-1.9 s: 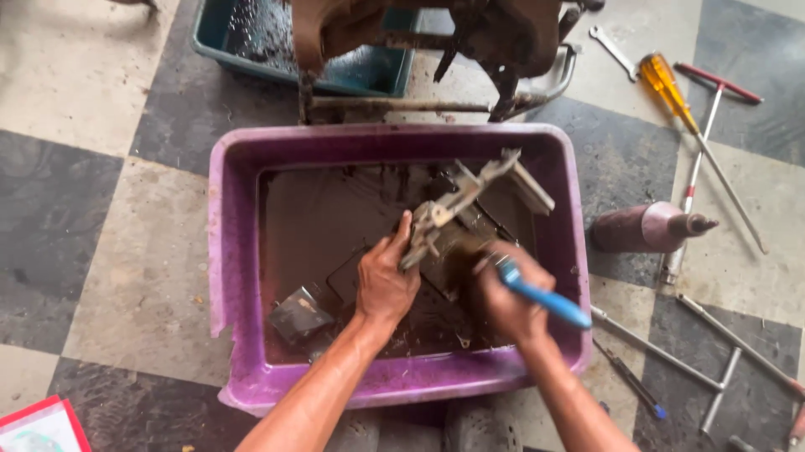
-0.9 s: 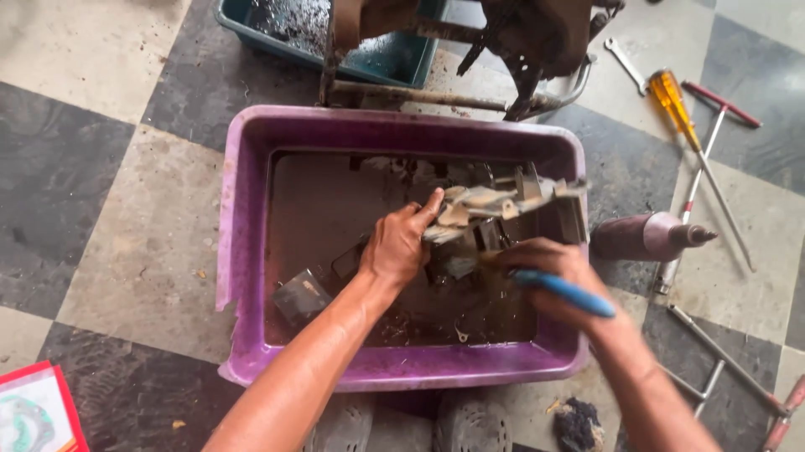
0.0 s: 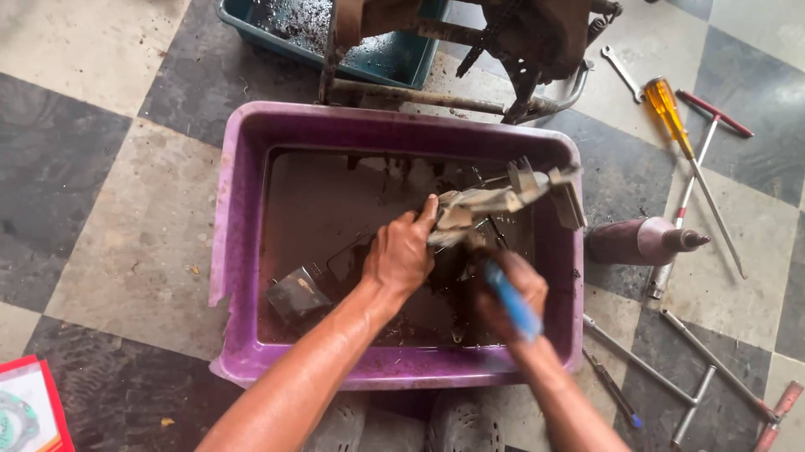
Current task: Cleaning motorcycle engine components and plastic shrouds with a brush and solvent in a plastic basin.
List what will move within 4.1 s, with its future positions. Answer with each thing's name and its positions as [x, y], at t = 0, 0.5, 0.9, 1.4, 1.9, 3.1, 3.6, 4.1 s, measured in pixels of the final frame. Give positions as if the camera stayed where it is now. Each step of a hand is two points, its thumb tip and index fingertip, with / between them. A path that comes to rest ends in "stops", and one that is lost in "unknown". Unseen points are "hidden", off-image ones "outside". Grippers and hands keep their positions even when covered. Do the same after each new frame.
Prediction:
dirty black plastic engine shroud: [488, 211] [488, 215] [489, 211] [491, 215] [458, 251] [420, 268] [432, 270] [421, 259]
blue-handled paintbrush: [501, 286] [522, 254] [522, 272] [531, 290] [560, 304] [502, 319] [487, 328] [489, 304]
left hand: [412, 241]/[432, 195] [415, 250]/[427, 202] [413, 237]/[428, 197] [424, 256]/[425, 206] [405, 265]/[384, 259] [382, 295]/[393, 280] [396, 288]/[408, 270] [386, 278]/[382, 273]
right hand: [482, 275]/[478, 253] [503, 236]/[506, 215] [513, 279]/[511, 245] [508, 286]/[513, 263] [533, 282]/[549, 261] [474, 301]/[473, 284] [459, 316]/[450, 303] [481, 292]/[464, 282]

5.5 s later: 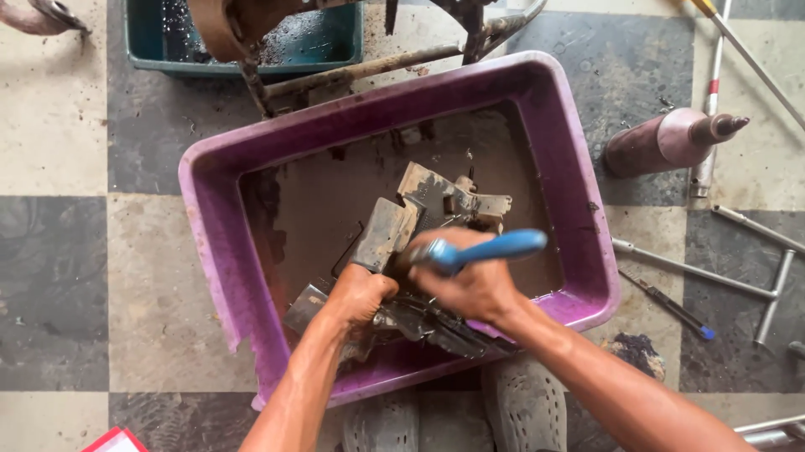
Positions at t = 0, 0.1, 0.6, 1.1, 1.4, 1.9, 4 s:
dirty black plastic engine shroud: [409, 245] [417, 242] [408, 251] [410, 266] [399, 265] [404, 243] [420, 229]
blue-handled paintbrush: [465, 254] [455, 267] [438, 285] [467, 284] [455, 269] [571, 264] [514, 263]
left hand: [393, 290]/[396, 285] [390, 291]/[393, 284] [386, 293]/[396, 277] [383, 303]/[390, 293] [379, 299]/[385, 285] [375, 287]/[378, 256] [381, 272]/[388, 263]
right hand: [422, 264]/[419, 244] [418, 291]/[410, 272] [440, 283]/[416, 266] [448, 288]/[422, 277] [432, 265]/[413, 270] [542, 253]/[542, 225] [474, 249]/[471, 232]

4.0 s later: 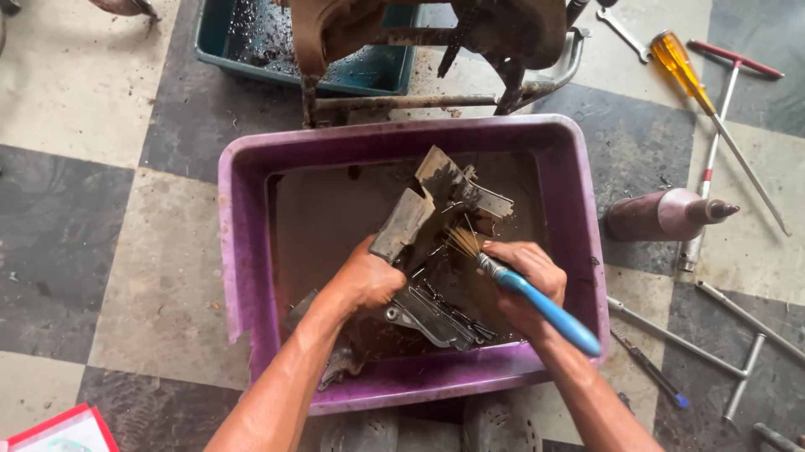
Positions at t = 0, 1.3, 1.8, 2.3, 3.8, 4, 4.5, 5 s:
dirty black plastic engine shroud: [425, 249] [441, 249] [437, 236] [446, 232] [414, 298] [417, 287] [417, 259] [380, 270]
blue-handled paintbrush: [518, 284] [516, 259] [489, 285] [536, 313] [614, 286] [548, 283] [533, 290] [531, 298]
left hand: [382, 283]/[389, 276] [414, 282]/[429, 227] [419, 283]/[421, 241] [423, 282]/[422, 227] [395, 242]/[393, 263] [397, 217]/[387, 242] [366, 281]/[338, 211] [332, 239]/[342, 202]
right hand: [482, 266]/[483, 249] [470, 258]/[474, 252] [467, 266]/[463, 253] [502, 302]/[496, 277] [565, 265]/[569, 247] [514, 264]/[523, 245] [499, 268]/[511, 254] [497, 289]/[501, 266]

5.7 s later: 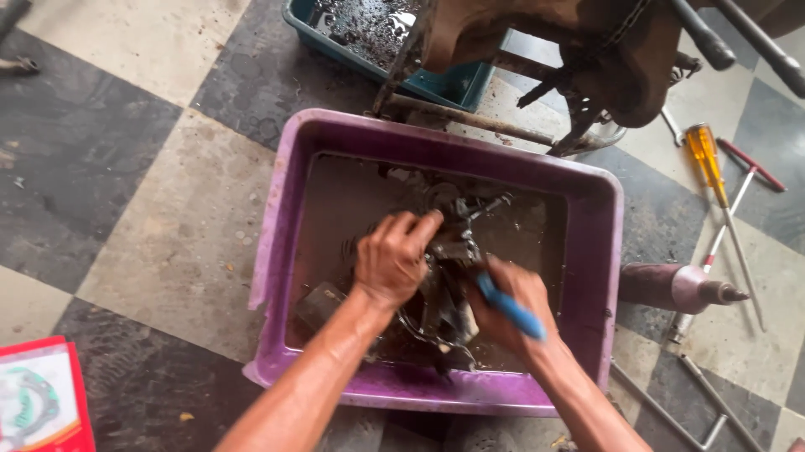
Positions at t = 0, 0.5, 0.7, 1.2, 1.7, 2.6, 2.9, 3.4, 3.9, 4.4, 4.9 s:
dirty black plastic engine shroud: [447, 276] [451, 274] [448, 277] [450, 271] [453, 259] [458, 272] [457, 272] [463, 272] [485, 272] [484, 262] [478, 267]
blue-handled paintbrush: [497, 295] [519, 338] [538, 315] [505, 325] [510, 321] [565, 266] [593, 270] [573, 333] [526, 275] [558, 275] [510, 297]
left hand: [406, 242]/[432, 214] [401, 255]/[426, 217] [405, 246]/[421, 209] [439, 277]/[386, 231] [444, 274]/[383, 233] [443, 268]/[408, 238] [443, 272]/[411, 243] [443, 270]/[412, 240] [462, 269]/[443, 234] [460, 270]/[442, 225] [459, 276]/[443, 233]
right hand: [469, 282]/[473, 261] [493, 324]/[492, 299] [499, 301]/[503, 277] [486, 306]/[492, 285] [481, 307]/[487, 283] [531, 251]/[538, 238] [536, 274]/[537, 258] [533, 306]/[541, 282] [509, 263]/[518, 246] [499, 284]/[497, 261] [503, 288]/[489, 262]

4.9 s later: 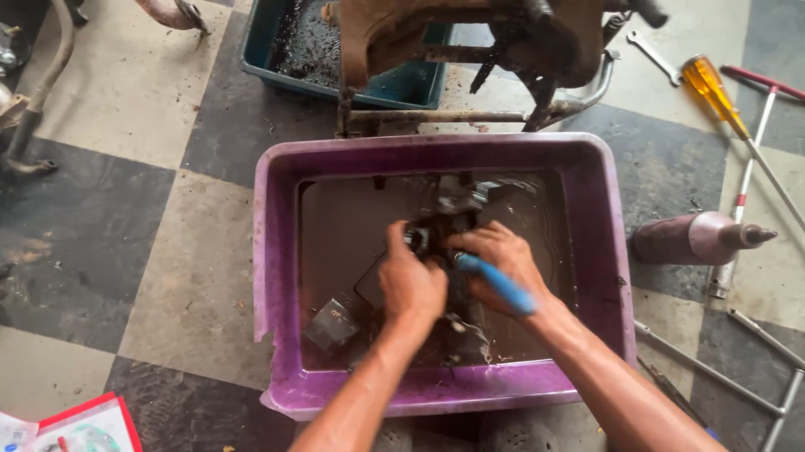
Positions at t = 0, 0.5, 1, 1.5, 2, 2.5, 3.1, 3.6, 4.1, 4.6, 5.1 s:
dirty black plastic engine shroud: [450, 249] [460, 253] [462, 258] [461, 258] [451, 252] [452, 247] [456, 255] [467, 259] [468, 257] [464, 258] [466, 269]
blue-handled paintbrush: [484, 272] [497, 255] [501, 264] [502, 277] [574, 309] [508, 309] [560, 319] [516, 346] [544, 334] [522, 324] [495, 349]
left hand: [436, 261]/[412, 222] [439, 259]/[413, 222] [440, 263]/[415, 227] [438, 260]/[416, 223] [442, 249]/[395, 230] [426, 238]/[401, 229] [435, 244]/[412, 241] [439, 256]/[429, 236] [434, 256]/[415, 236] [442, 266]/[410, 239] [441, 276]/[409, 245]
right hand: [476, 264]/[457, 241] [479, 257]/[476, 240] [497, 269]/[488, 248] [506, 271]/[488, 255] [555, 297]/[556, 270] [466, 304]/[464, 287] [498, 312]/[493, 286] [495, 338]/[480, 317] [500, 329]/[484, 311] [500, 331]/[481, 311] [484, 340]/[467, 324]

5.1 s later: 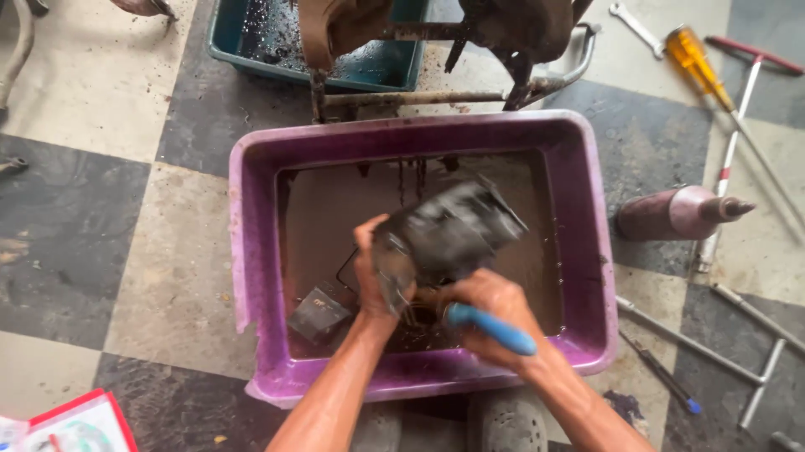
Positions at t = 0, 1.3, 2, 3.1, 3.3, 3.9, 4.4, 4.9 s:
dirty black plastic engine shroud: [443, 241] [371, 221] [367, 215] [387, 216] [403, 218] [419, 173] [401, 204] [392, 223]
blue-handled paintbrush: [472, 316] [554, 269] [476, 257] [513, 330] [543, 357] [578, 277] [644, 309] [622, 348]
left hand: [418, 249]/[386, 221] [384, 245]/[320, 239] [394, 260]/[387, 254] [424, 249]/[403, 247] [418, 258]/[419, 250] [403, 242]/[402, 251] [427, 234]/[424, 232] [432, 258]/[406, 236]
right hand: [461, 309]/[443, 294] [531, 259]/[536, 229] [442, 253]/[442, 240] [477, 318]/[465, 301] [478, 320]/[468, 309] [515, 266]/[522, 250] [577, 280]/[585, 248] [539, 295]/[552, 264]

